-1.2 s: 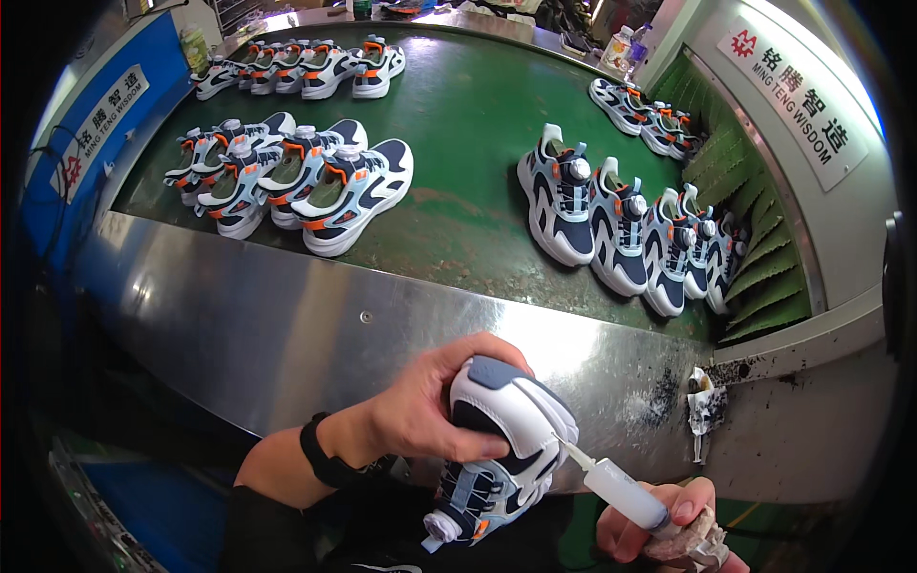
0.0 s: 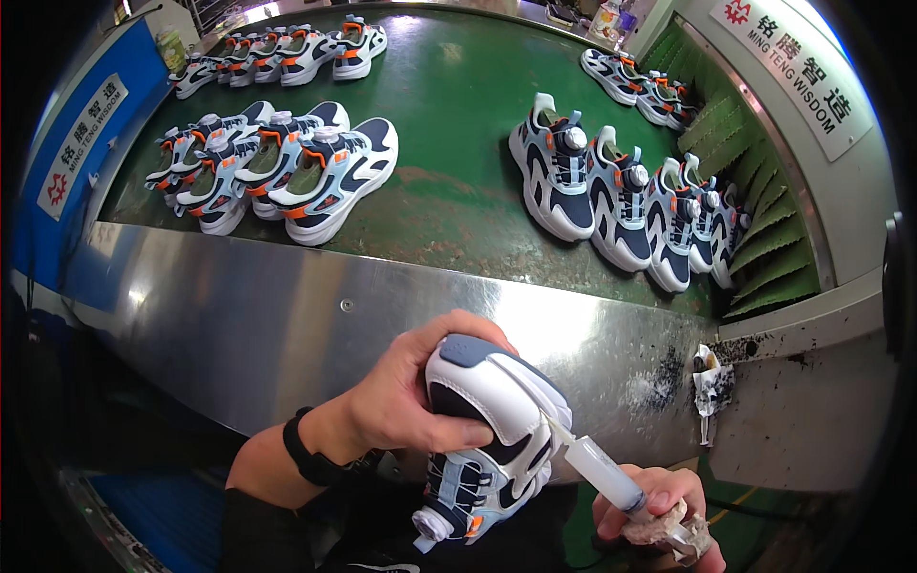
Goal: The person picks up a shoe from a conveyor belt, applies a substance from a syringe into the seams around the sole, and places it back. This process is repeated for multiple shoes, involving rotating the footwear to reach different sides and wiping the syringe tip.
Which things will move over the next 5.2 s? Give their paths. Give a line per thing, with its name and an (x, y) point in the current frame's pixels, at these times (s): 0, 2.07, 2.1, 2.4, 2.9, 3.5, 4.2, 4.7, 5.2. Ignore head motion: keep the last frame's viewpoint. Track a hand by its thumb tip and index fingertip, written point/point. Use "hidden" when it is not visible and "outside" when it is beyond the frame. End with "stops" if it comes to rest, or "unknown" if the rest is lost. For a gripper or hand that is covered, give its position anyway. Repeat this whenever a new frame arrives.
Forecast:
white and navy sneaker: (490, 437) (423, 397) (420, 399) (396, 417) (384, 426) (431, 442) (443, 443) (461, 444) (496, 433)
plastic syringe wrapped with tissue: (619, 490) (566, 526) (566, 526) (558, 509) (529, 497) (528, 510) (549, 571) outside outside
left hand: (484, 443)/(502, 355) (417, 306)/(453, 299) (414, 305)/(449, 299) (354, 329)/(373, 306) (294, 435)/(290, 421) (376, 536)/(391, 477) (408, 549)/(442, 493) (446, 545)/(487, 497) (528, 518)/(561, 495)
right hand: (716, 563)/(659, 496) outside/(590, 541) outside/(591, 539) outside/(585, 522) outside/(549, 510) outside/(535, 541) outside outside outside

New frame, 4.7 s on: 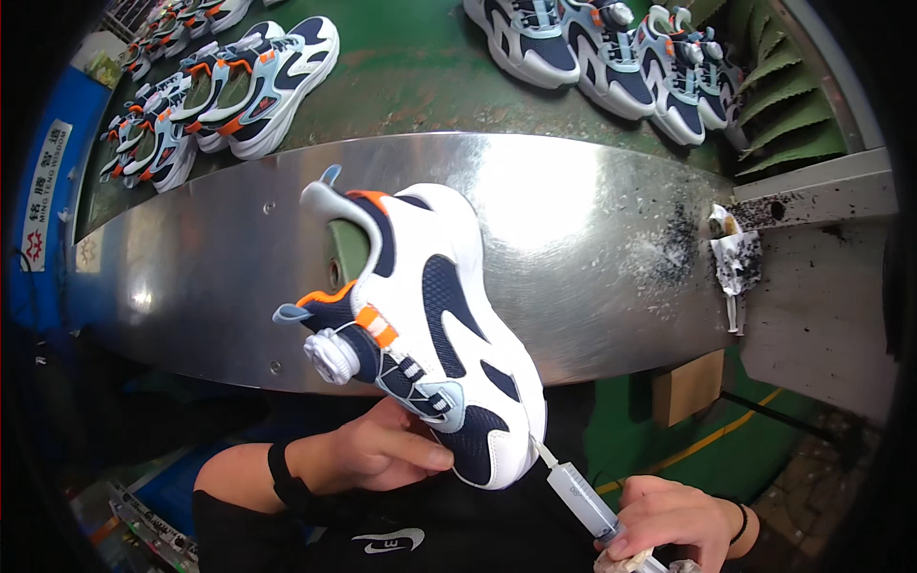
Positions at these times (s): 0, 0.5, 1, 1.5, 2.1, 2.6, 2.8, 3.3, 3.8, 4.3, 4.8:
white and navy sneaker: (437, 332) (478, 314) (504, 289) (509, 282) (428, 276) (463, 26) stops
plastic syringe wrapped with tissue: (598, 517) (642, 508) (619, 485) (602, 478) (653, 324) (648, 310) (650, 311) (664, 314) (678, 379) (682, 375) (621, 451)
white and navy sneaker: (279, 89) (279, 89) (279, 89) (279, 89) (279, 89) (279, 89) (286, 81) (297, 143) (390, 215) (387, 282) (382, 341)
left hand: (441, 462)/(482, 397) (531, 420)/(569, 389) (570, 389)/(599, 345) (583, 388)/(611, 346) (398, 405)/(420, 312) (238, 171)/(226, 153) (253, 155)/(238, 110) (288, 187)/(248, 112) (325, 141)/(334, 138) (340, 206)/(384, 132) (363, 359)/(388, 212)
right hand: outside/(615, 565) outside/(652, 552) (586, 572)/(608, 517) (567, 544)/(587, 503) (589, 407)/(649, 334) (589, 395)/(652, 314) (588, 396)/(651, 316) (607, 404)/(662, 316) (649, 470)/(682, 356) (725, 530)/(710, 373) unknown

